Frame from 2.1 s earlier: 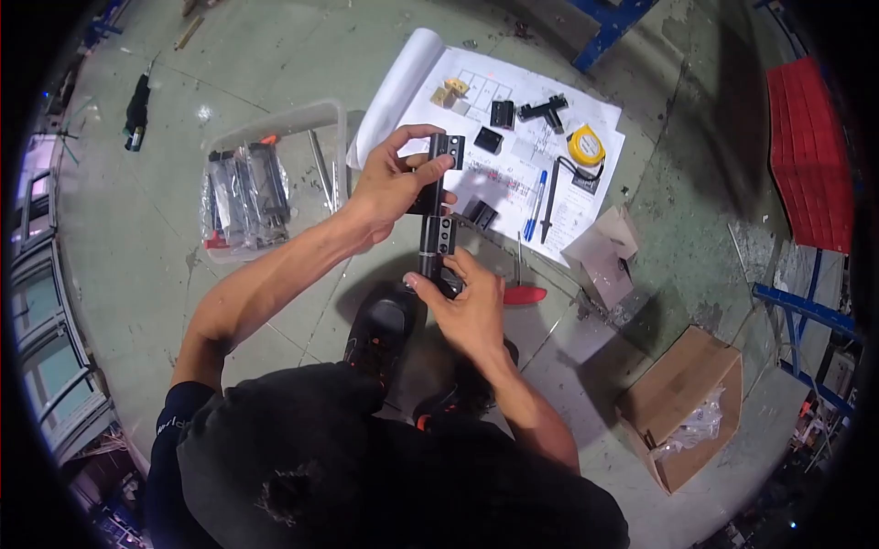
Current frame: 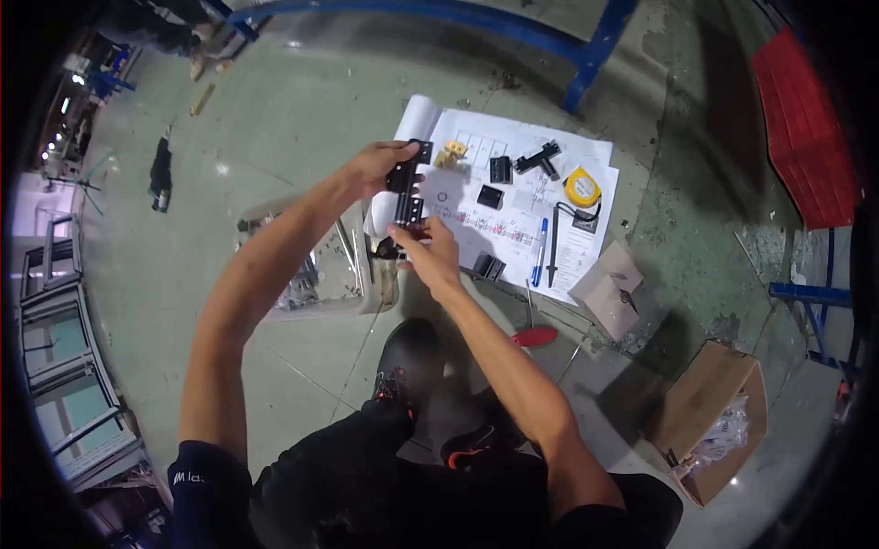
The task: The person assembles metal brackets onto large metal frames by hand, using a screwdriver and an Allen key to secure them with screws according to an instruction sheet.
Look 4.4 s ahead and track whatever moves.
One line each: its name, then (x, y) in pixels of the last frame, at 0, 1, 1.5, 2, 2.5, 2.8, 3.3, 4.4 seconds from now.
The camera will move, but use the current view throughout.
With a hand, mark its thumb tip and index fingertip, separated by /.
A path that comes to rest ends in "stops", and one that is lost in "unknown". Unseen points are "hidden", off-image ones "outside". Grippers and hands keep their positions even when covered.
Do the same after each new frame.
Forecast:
assembled black roller hinge: (408, 199) (432, 188) (434, 188) (424, 186) stops
brass-coloured bracket: (449, 154) (473, 146) stops
small black hinge leaf: (489, 268) (489, 268) (489, 268) (489, 268) (500, 249) (502, 254) (505, 245) (492, 198)
small black hinge leaf: (490, 196) (490, 196) (490, 196) (490, 196) (491, 201) (504, 207) (504, 214) (477, 241)
left hand: (419, 144)/(425, 150) (451, 148)/(453, 146) (443, 154)/(435, 136) (481, 216)/(480, 195) (485, 200)/(491, 197) (500, 212)/(510, 200) (499, 221)/(506, 199) (485, 268)/(478, 239)
right hand: (391, 225)/(401, 231) (483, 157)/(480, 132) (497, 271)/(507, 250) (502, 265)/(513, 226) (500, 265)/(511, 241) (496, 270)/(510, 247) (501, 259)/(520, 236) (514, 178)/(516, 155)

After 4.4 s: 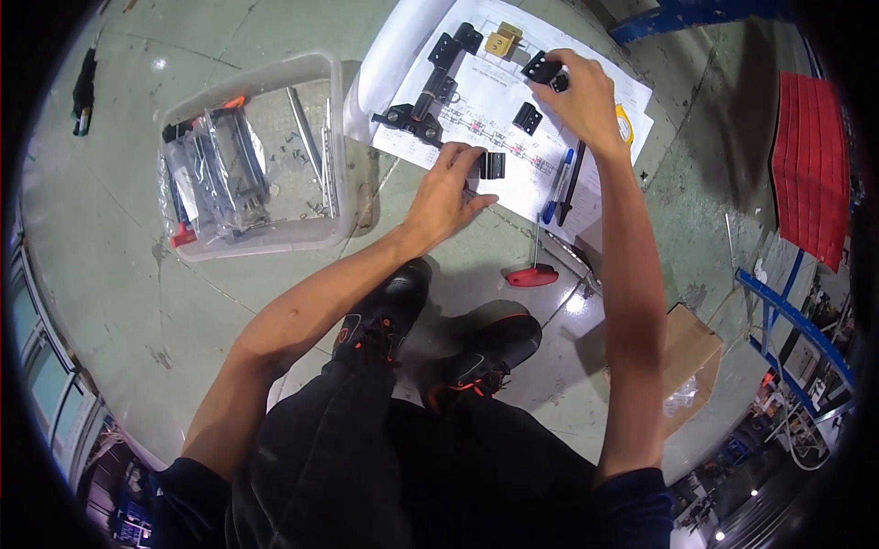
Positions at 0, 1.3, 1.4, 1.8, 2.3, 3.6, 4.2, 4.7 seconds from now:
small black hinge leaf: (492, 165) (492, 183) stops
larger black hinge leaf: (541, 69) (502, 149) stops
steel hinge rod: (305, 135) (305, 135) (305, 135) (305, 135) (305, 135) (424, 231) (441, 220) (463, 221)
left hand: (490, 195)/(485, 157) (483, 198)/(466, 189) (482, 200)/(464, 189) (473, 221)/(459, 210) (404, 293)/(398, 288) (425, 218)/(449, 206) (441, 225)/(446, 199) (457, 226)/(465, 202)
right hand: (543, 93)/(550, 68) (506, 186)/(512, 180) (533, 164)/(541, 161) (575, 82)/(588, 79) (615, 194)/(614, 176) (514, 187)/(515, 179) (519, 121)/(537, 99) (525, 179)/(524, 178)

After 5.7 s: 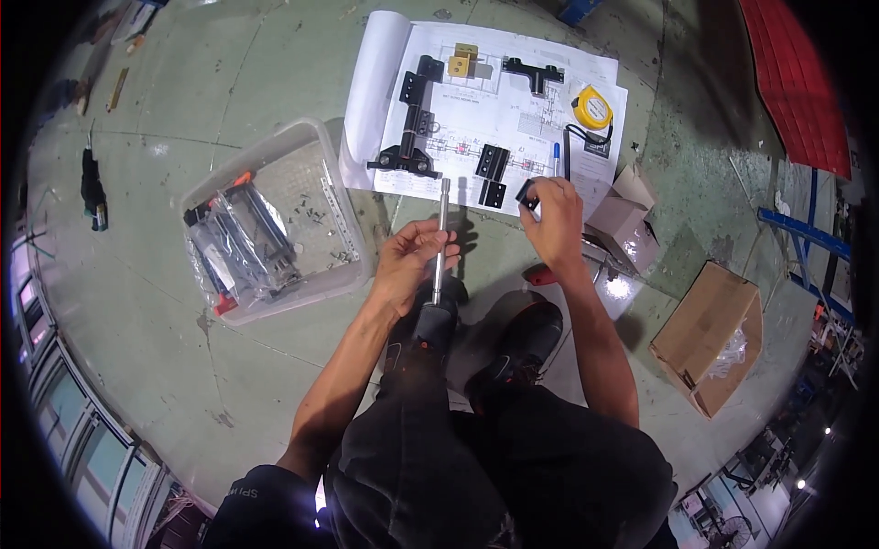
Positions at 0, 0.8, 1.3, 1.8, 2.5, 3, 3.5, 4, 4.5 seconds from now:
small black hinge leaf: (492, 194) (485, 198) (501, 134) stops
black T-shaped roller bracket: (534, 74) (534, 74) (534, 74) (529, 75) (522, 97) (493, 140) (462, 184) (461, 196) (433, 255)
steel hinge rod: (441, 240) (437, 250) (450, 248) (459, 233) (496, 195) (479, 223) (449, 236) (420, 293) (405, 335)
red T-handle Allen key: (540, 276) (540, 276) (540, 276) (540, 276) (540, 276) (540, 276) (540, 276) (543, 277) (622, 285)
left hand: (441, 237)/(443, 227) (437, 251)/(439, 234) (450, 240)/(457, 232) (455, 231)/(465, 223) (493, 212)/(499, 180) (471, 239)/(478, 197) (468, 231)/(463, 175) (411, 216)/(435, 191) (401, 262)/(422, 249)
right hand: (530, 207)/(533, 190) (486, 214)/(494, 196) (511, 133)/(523, 126) (540, 89)/(549, 78) (548, 101)/(532, 107) (502, 175)/(503, 162) (515, 213)/(491, 196) (555, 283)/(546, 261) (620, 304)/(620, 269)

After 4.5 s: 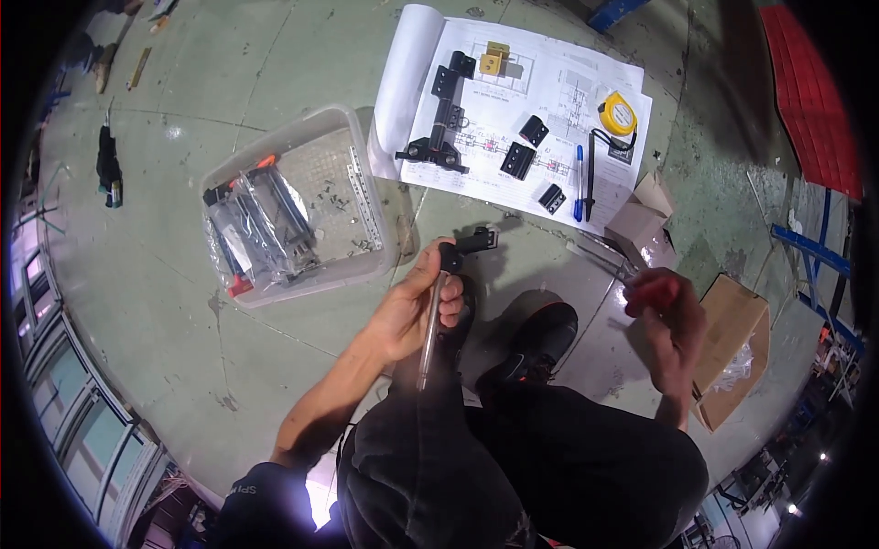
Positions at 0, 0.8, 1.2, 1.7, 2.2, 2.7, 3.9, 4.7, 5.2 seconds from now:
black T-shaped roller bracket: (467, 246) (434, 218) (450, 222) (452, 227) (466, 232) (477, 240) (494, 254) (507, 269) (495, 254)
steel hinge rod: (431, 324) (423, 315) (429, 316) (431, 317) (437, 318) (443, 329) (445, 345) (443, 367) (446, 350)
red T-handle Allen key: (648, 291) (578, 304) (590, 300) (602, 303) (595, 302) (619, 289) (634, 333) (631, 375) (618, 345)
left hand: (432, 251)/(453, 240) (416, 262)/(427, 223) (418, 261)/(436, 220) (407, 251)/(432, 220) (420, 256)/(446, 222) (423, 273)/(453, 237) (441, 283)/(474, 256) (451, 288)/(489, 265) (444, 273)/(479, 249)
right hand: (645, 309)/(647, 274) (579, 312)/(569, 280) (587, 307)/(582, 277) (597, 306)/(592, 278) (593, 322)/(584, 303) (615, 306)/(631, 268) (620, 338)/(612, 328) (618, 366)/(623, 333) (610, 332)/(642, 287)

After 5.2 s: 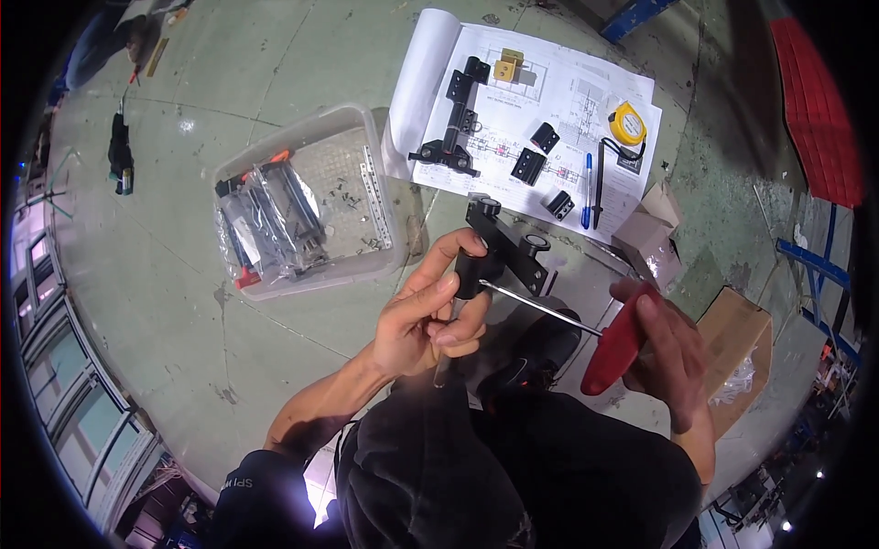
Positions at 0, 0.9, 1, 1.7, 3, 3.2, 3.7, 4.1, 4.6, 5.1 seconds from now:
black T-shaped roller bracket: (499, 251) (517, 258) (521, 258) (526, 261) (560, 271) (556, 264) (539, 291) (467, 184) (446, 230) (445, 213)
steel hinge rod: (448, 346) (459, 339) (460, 339) (468, 336) hidden hidden hidden (458, 286) (434, 318) (436, 307)
red T-handle Allen key: (617, 343) (625, 354) (627, 356) (624, 360) (640, 353) (630, 353) (585, 345) (581, 298) (562, 268) (562, 268)
left hand: (448, 271)/(483, 248) (465, 276)/(497, 258) (468, 275)/(501, 258) (473, 288)/(511, 273) (526, 290)/(550, 282) (515, 283)/(542, 274) (512, 327)/(529, 306) (476, 260)/(483, 218) (413, 244)/(439, 230) (437, 232)/(445, 205)
right hand: (609, 334)/(641, 288) (612, 346)/(632, 302) (606, 358)/(626, 310) (608, 356)/(649, 308) (661, 338)/(641, 301) (663, 330)/(638, 311) (584, 294)/(565, 313) (585, 266)/(575, 272) (480, 136)/(482, 124) (489, 140)/(487, 127)

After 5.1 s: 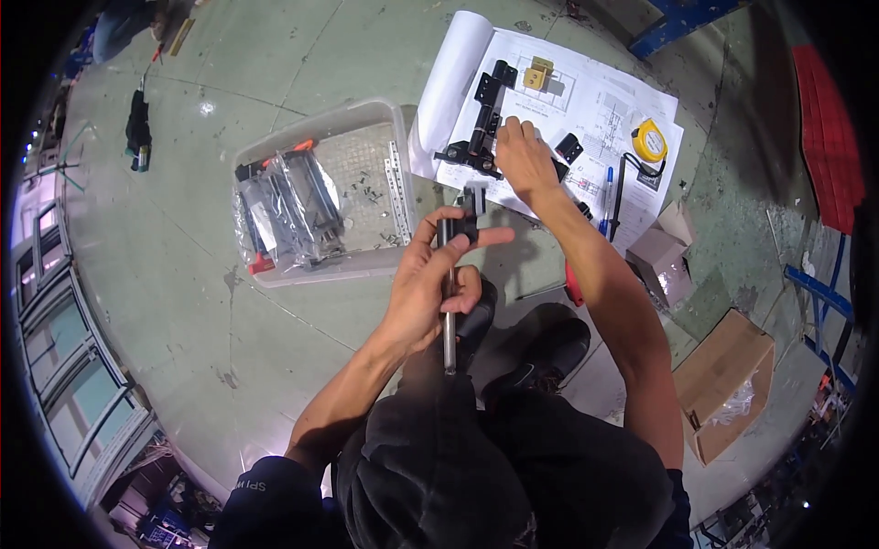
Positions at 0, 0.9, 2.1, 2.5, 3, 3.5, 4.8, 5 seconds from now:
small black hinge leaf: (569, 148) (569, 148) (569, 148) (561, 144) (546, 297) (512, 320) (537, 274) (496, 236)
black T-shaped roller bracket: (464, 217) (500, 205) (510, 251) (485, 211) (488, 149) (514, 143) (518, 218) (478, 192)
steel hinge rod: (449, 307) (504, 264) (488, 323) (483, 290) (484, 247) (513, 248) (512, 309) (490, 290)
small metal washer: hidden (575, 371) (516, 272) hidden hidden hidden hidden hidden
left hand: (455, 235)/(465, 209) (481, 201)/(488, 201) (493, 246)/(503, 253) (475, 206)/(486, 212) (482, 144)/(491, 145) (521, 145)/(529, 142) (535, 256)/(528, 220) (499, 211)/(487, 187)
right hand: (509, 147)/(508, 135) (540, 323)/(551, 303) (540, 292)/(540, 261) (552, 147)/(568, 130) (526, 322)/(537, 277) (499, 330)/(501, 311) (556, 260)/(518, 248) (553, 217)/(546, 212)

